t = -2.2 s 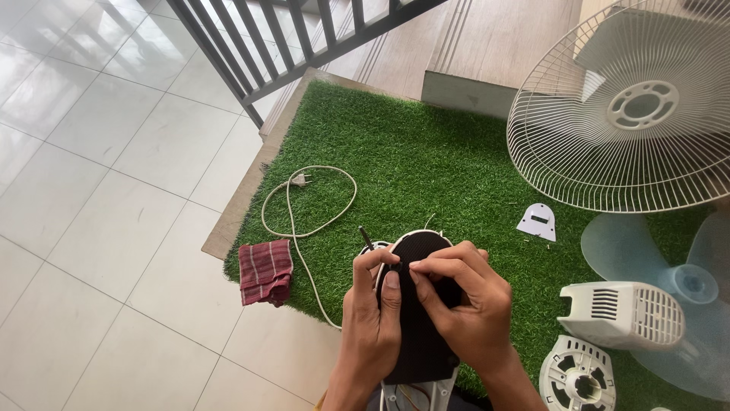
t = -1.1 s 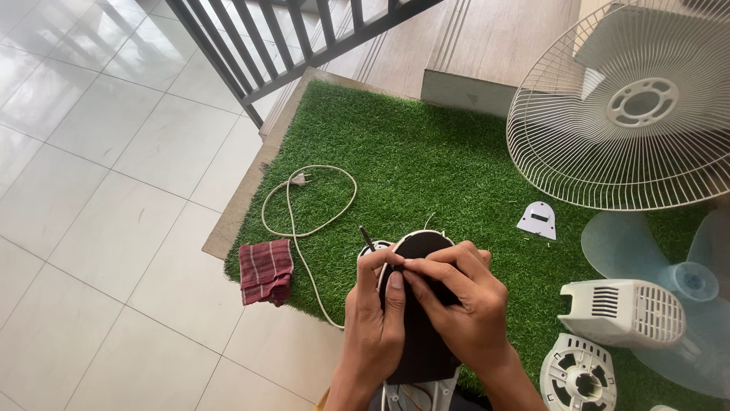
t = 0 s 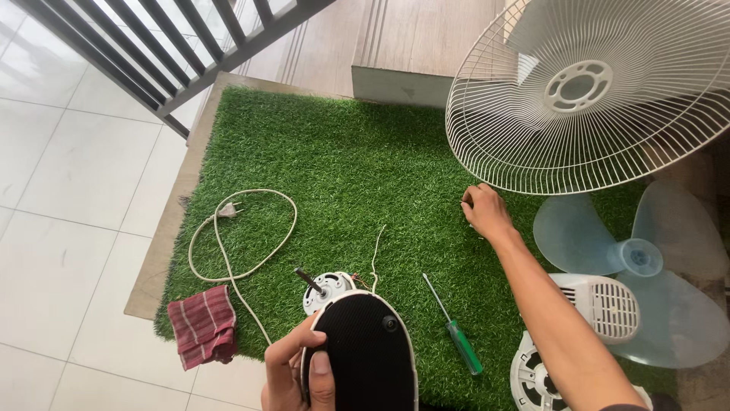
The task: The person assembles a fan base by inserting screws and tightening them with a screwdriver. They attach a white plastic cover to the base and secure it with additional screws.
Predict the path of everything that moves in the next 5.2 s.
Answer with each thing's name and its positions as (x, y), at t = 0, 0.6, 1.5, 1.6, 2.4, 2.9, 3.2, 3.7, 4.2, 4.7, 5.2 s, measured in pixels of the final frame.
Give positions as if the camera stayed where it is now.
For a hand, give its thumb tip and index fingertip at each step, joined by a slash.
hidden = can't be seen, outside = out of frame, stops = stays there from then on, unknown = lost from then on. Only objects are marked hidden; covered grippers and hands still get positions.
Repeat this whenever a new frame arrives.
fan base with black bottom plate: (363, 368) (361, 402) outside outside outside outside outside outside stops
small metal screw: hidden (439, 277) (336, 380) (335, 378) (335, 380) (331, 383) hidden hidden hidden (332, 370) (327, 373)
left hand: (317, 353)/(312, 336) (321, 355)/(318, 340) (338, 386)/(333, 362) (339, 382)/(336, 361) (335, 383)/(333, 362) (336, 382)/(333, 362) (336, 381)/(333, 363) (335, 378)/(332, 358) (334, 377)/(326, 356) (336, 380)/(318, 355) (336, 374)/(321, 352)
right hand: (463, 207)/(467, 203) (443, 283)/(442, 273) (356, 387)/(347, 380) (359, 389)/(347, 381) (350, 386)/(347, 382) (343, 393)/(342, 381) (349, 384)/(346, 370) (346, 392)/(341, 376) (340, 394)/(332, 376) (343, 383)/(345, 367) (343, 387)/(337, 370)

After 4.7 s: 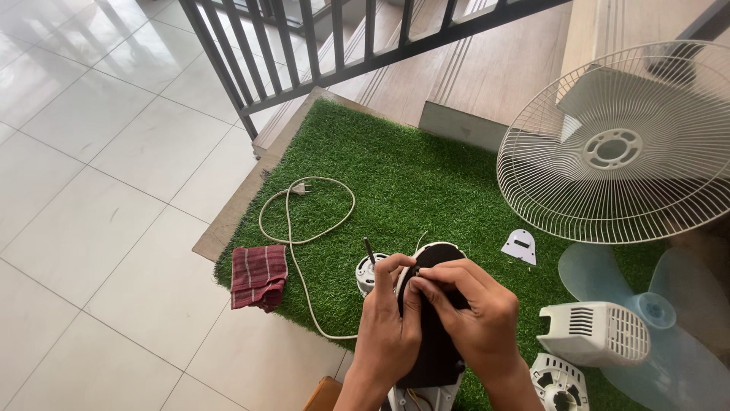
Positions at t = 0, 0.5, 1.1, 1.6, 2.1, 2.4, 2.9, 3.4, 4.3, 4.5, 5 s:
green-handled screwdriver: hidden hidden hidden hidden hidden hidden (479, 339) (484, 327) (549, 324) (544, 324) (537, 304)
left hand: (414, 282)/(406, 260) (414, 280)/(407, 261) (415, 280)/(405, 261) (413, 280)/(405, 264) (413, 279)/(407, 264) (416, 281)/(407, 262) (418, 278)/(405, 263) (420, 276)/(417, 265) (425, 278)/(419, 267) stops
right hand: (422, 282)/(427, 269) (423, 283)/(423, 267) (419, 285)/(419, 265) (423, 282)/(420, 269) (421, 281)/(421, 268) (421, 278)/(425, 271) (498, 306)/(493, 299) (489, 351)/(498, 339) (588, 354)/(607, 306) (580, 346)/(601, 306) (549, 319)/(590, 269)

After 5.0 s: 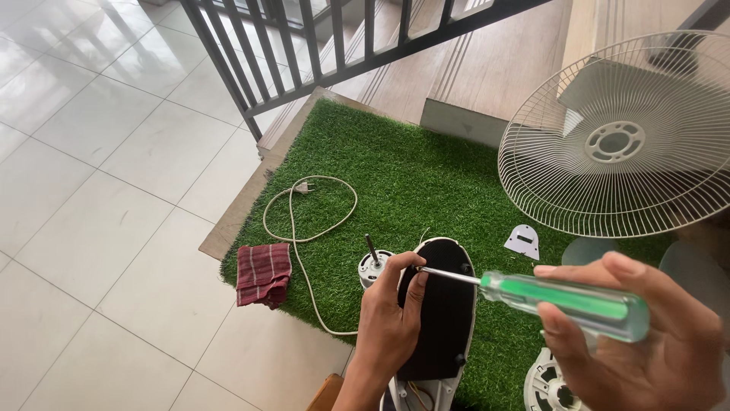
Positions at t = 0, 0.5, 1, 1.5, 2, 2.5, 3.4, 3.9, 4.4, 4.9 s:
fan base with black bottom plate: (439, 320) (436, 320) (420, 309) (437, 318) (435, 315) (426, 309) (440, 320) (447, 334) (460, 338) (464, 339)
green-handled screwdriver: (530, 293) (473, 280) (473, 279) (484, 256) (475, 277) (479, 257) (506, 295) (543, 333) (564, 352) (563, 349)
small metal screw: (419, 268) (416, 265) (394, 253) (419, 259) (415, 258) (404, 252) hidden hidden hidden hidden
left hand: (426, 274)/(419, 261) (423, 270)/(418, 257) (404, 258)/(399, 245) (425, 264)/(421, 252) (423, 263)/(422, 249) (412, 256)/(409, 247) (425, 268)/(437, 263) (432, 284)/(441, 276) (448, 290)/(457, 282) (454, 291)/(464, 284)
right hand: (542, 308)/(582, 258) (481, 332)/(469, 289) (475, 317)/(461, 274) (457, 296)/(465, 234) (486, 306)/(482, 248) (481, 287)/(498, 242) (540, 341)/(529, 301) (573, 386)/(563, 340) outside/(613, 362) (617, 408)/(607, 351)

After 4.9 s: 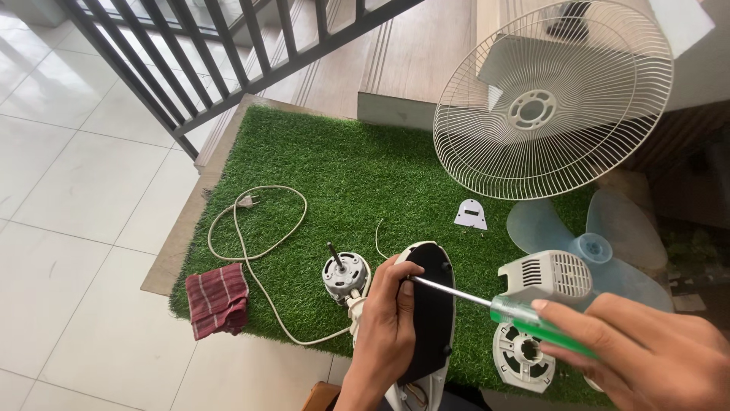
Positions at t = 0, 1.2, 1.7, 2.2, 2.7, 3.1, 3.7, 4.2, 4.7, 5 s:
green-handled screwdriver: (513, 313) (519, 328) (527, 322) (524, 314) (521, 315) (517, 308) (519, 326) (520, 318) stops
left hand: (409, 280)/(418, 271) (417, 283)/(424, 274) (423, 284)/(431, 274) (421, 281)/(430, 271) (418, 282)/(426, 269) (419, 286)/(412, 259) (420, 286)/(412, 257) stops
right hand: (563, 356)/(549, 307) (537, 350)/(542, 317) (551, 357)/(544, 323) (556, 341)/(548, 322) (556, 329)/(545, 308) (553, 333)/(540, 304) (546, 359)/(534, 328) (555, 365)/(540, 330) (548, 357)/(546, 332) (564, 363)/(546, 330)

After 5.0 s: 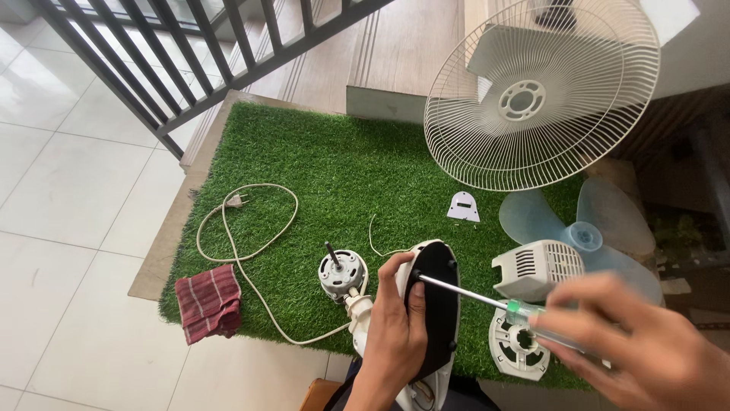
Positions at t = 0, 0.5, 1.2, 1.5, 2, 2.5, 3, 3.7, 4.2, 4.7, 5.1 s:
right hand: (559, 353)/(540, 321) (538, 345)/(528, 319) (535, 340)/(527, 309) (545, 331)/(532, 301) (551, 361)/(540, 330) (573, 355)/(546, 326) (564, 356)/(544, 310) (562, 357)/(541, 317) (547, 335)/(541, 287) (543, 343)/(535, 303) (542, 347)/(532, 302)

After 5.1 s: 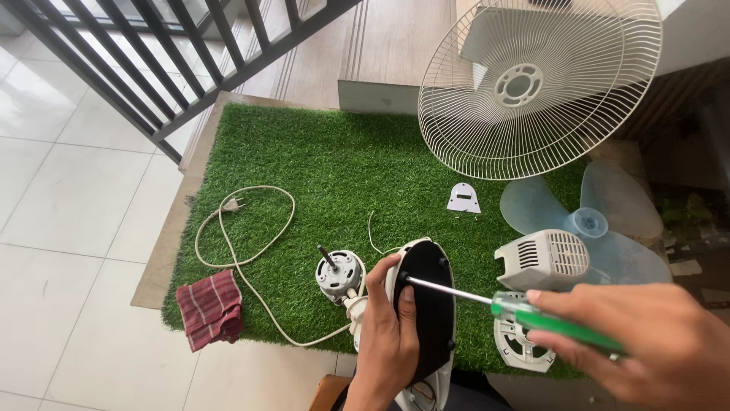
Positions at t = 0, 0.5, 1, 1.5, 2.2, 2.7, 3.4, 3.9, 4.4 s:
fan base with black bottom plate: (425, 319) (426, 318) (430, 318) (434, 317) (432, 313) (370, 308) (400, 318) (369, 317) (342, 281)
green-handled screwdriver: (511, 307) (510, 313) (516, 305) (516, 308) (509, 290) (474, 293) (437, 291) stops
small metal screw: (406, 279) (409, 281) (412, 278) (420, 276) (412, 267) (329, 257) (370, 271) (330, 276) (299, 235)
left hand: (407, 287)/(395, 256) (409, 287)/(399, 257) (412, 285)/(402, 255) (420, 286)/(408, 251) (417, 273)/(405, 249) (334, 266)/(321, 242) (376, 291)/(360, 267) (358, 328)/(325, 293) (325, 290)/(299, 263)
right hand: (541, 346)/(529, 299) (545, 349)/(537, 304) (548, 338)/(541, 305) (556, 352)/(535, 295) (540, 309)/(534, 295) (462, 327)/(456, 315) (446, 315)/(418, 287) (406, 320)/(388, 292) (455, 222)/(448, 219)

